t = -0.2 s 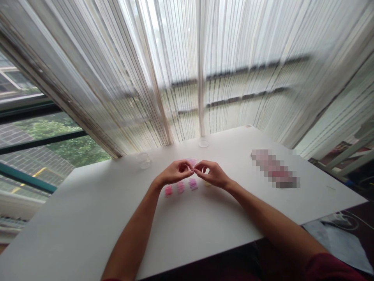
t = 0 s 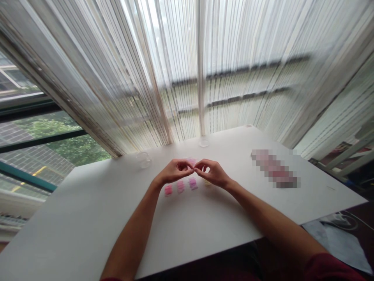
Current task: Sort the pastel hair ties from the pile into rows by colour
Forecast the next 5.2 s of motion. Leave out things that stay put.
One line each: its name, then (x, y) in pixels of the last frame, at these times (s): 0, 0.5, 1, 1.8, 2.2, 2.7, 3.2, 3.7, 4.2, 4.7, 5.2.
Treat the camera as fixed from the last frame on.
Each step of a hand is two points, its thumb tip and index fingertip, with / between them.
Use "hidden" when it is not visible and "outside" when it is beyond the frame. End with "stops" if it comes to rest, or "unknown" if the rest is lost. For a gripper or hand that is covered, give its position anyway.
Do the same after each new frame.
light pink hair tie: (194, 169) (193, 169) (193, 169) (193, 168) (192, 169) (166, 169) (161, 179) (179, 181) stops
left hand: (196, 171)/(194, 172) (195, 171)/(192, 172) (193, 170)/(192, 170) (192, 170)/(191, 170) (192, 170)/(191, 171) (165, 170)/(164, 172) (161, 181)/(160, 182) (178, 182)/(178, 183) (182, 184)/(182, 186) (180, 186)/(180, 187) (178, 191)/(179, 190)
right hand: (195, 170)/(195, 170) (195, 170)/(195, 171) (195, 171)/(195, 172) (196, 170)/(196, 170) (196, 171)/(197, 171) (201, 165)/(199, 167) (201, 166)/(200, 169) (187, 185)/(185, 179) (187, 184)/(187, 185) (187, 184)/(187, 186) (199, 170)/(197, 171)

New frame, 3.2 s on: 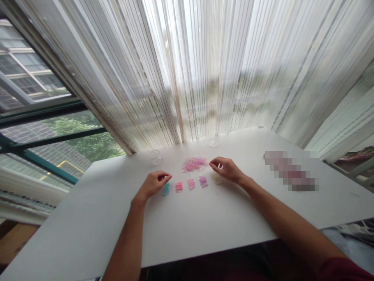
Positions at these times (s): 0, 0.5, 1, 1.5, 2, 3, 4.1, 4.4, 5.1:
light pink hair tie: (172, 176) (190, 178) stops
left hand: (172, 177)/(170, 179) (189, 179)/(189, 180) (193, 182)/(192, 183) (191, 184)/(191, 185) (189, 188)/(189, 188) (191, 190)/(193, 188) (178, 169)/(180, 168) (181, 172)/(182, 172) (183, 168)/(182, 169)
right hand: (211, 165)/(210, 168) (198, 182)/(196, 177) (197, 181)/(197, 182) (198, 182)/(197, 183) (209, 168)/(208, 170) (212, 162)/(211, 164) (213, 162)/(211, 162) (210, 166)/(210, 166) (211, 165)/(209, 166)

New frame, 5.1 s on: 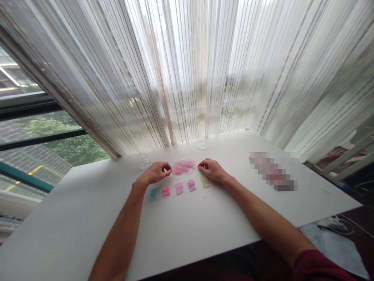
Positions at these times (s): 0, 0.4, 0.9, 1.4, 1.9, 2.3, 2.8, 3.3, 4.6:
bright pink hair tie: (172, 169) (175, 168) (183, 183) stops
left hand: (172, 172)/(171, 173) (174, 170)/(174, 170) (182, 186)/(182, 185) (181, 186)/(182, 184) (180, 184)/(181, 184) (181, 184)/(182, 183) (180, 185)/(182, 185) (181, 186)/(181, 184) (184, 185)/(186, 185)
right hand: (200, 168)/(198, 169) (197, 166)/(196, 166) (185, 185)/(184, 182) (186, 183)/(186, 184) (187, 183)/(187, 183) (187, 183)/(186, 182) (188, 183)/(188, 184) (188, 183)/(189, 185) (188, 184)/(186, 182)

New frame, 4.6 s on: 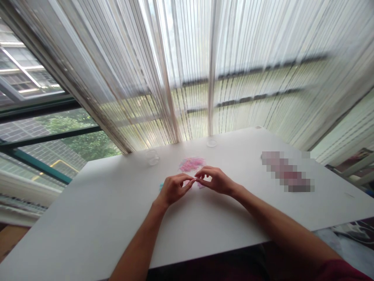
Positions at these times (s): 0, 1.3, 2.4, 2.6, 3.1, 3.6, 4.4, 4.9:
bright pink hair tie: (195, 180) (188, 174) (176, 182) (175, 188) (175, 191) stops
lilac hair tie: hidden hidden hidden hidden hidden hidden (178, 169) (185, 166)
left hand: (193, 182)/(195, 182) (186, 176)/(186, 176) (175, 182)/(174, 184) (173, 187)/(173, 188) (174, 193)/(174, 192) (176, 178)/(176, 179) (176, 171)/(176, 172) (184, 167)/(184, 169)
right hand: (197, 180)/(196, 179) (201, 176)/(199, 172) (205, 171)/(204, 172) (204, 171)/(203, 174) (205, 170)/(204, 173) (213, 160)/(212, 162) (211, 163)/(210, 165) (205, 167)/(203, 166)

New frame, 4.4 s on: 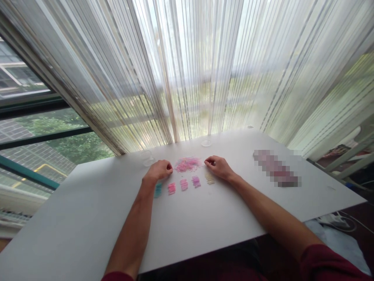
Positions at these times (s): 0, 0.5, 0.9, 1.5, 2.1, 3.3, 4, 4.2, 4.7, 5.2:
lilac hair tie: (174, 169) (180, 166) (192, 172) (193, 171) (189, 181) (197, 171) (195, 183) stops
left hand: (171, 171)/(172, 172) (180, 167)/(180, 169) (189, 175)/(191, 176) (192, 171)/(191, 175) (185, 185)/(184, 185) (183, 186)/(184, 185) (189, 187)/(191, 186) (189, 187)/(191, 187) (187, 185)/(188, 185) (193, 186)/(194, 182)
right hand: (206, 162)/(205, 164) (200, 166)/(198, 166) (196, 174)/(195, 175) (197, 173)/(197, 175) (193, 182)/(193, 184) (200, 173)/(199, 174) (199, 185)/(197, 185) stops

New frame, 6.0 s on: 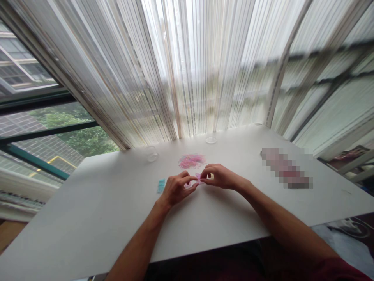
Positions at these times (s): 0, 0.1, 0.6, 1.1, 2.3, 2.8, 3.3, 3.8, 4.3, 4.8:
left hand: (196, 184)/(197, 181) (195, 183)/(197, 182) (193, 181)/(195, 178) (179, 168)/(180, 167) (193, 179)/(195, 172) (196, 180)/(198, 178) (199, 183)/(199, 181) (176, 168)/(176, 167) (184, 164)/(185, 161) (183, 163)/(183, 164)
right hand: (202, 182)/(202, 182) (202, 182)/(202, 182) (205, 179)/(203, 181) (207, 172)/(205, 174) (201, 178)/(202, 179) (203, 180)/(203, 181) (208, 173)/(204, 175) (202, 185)/(199, 176) (214, 156)/(212, 158) (212, 157)/(211, 159)

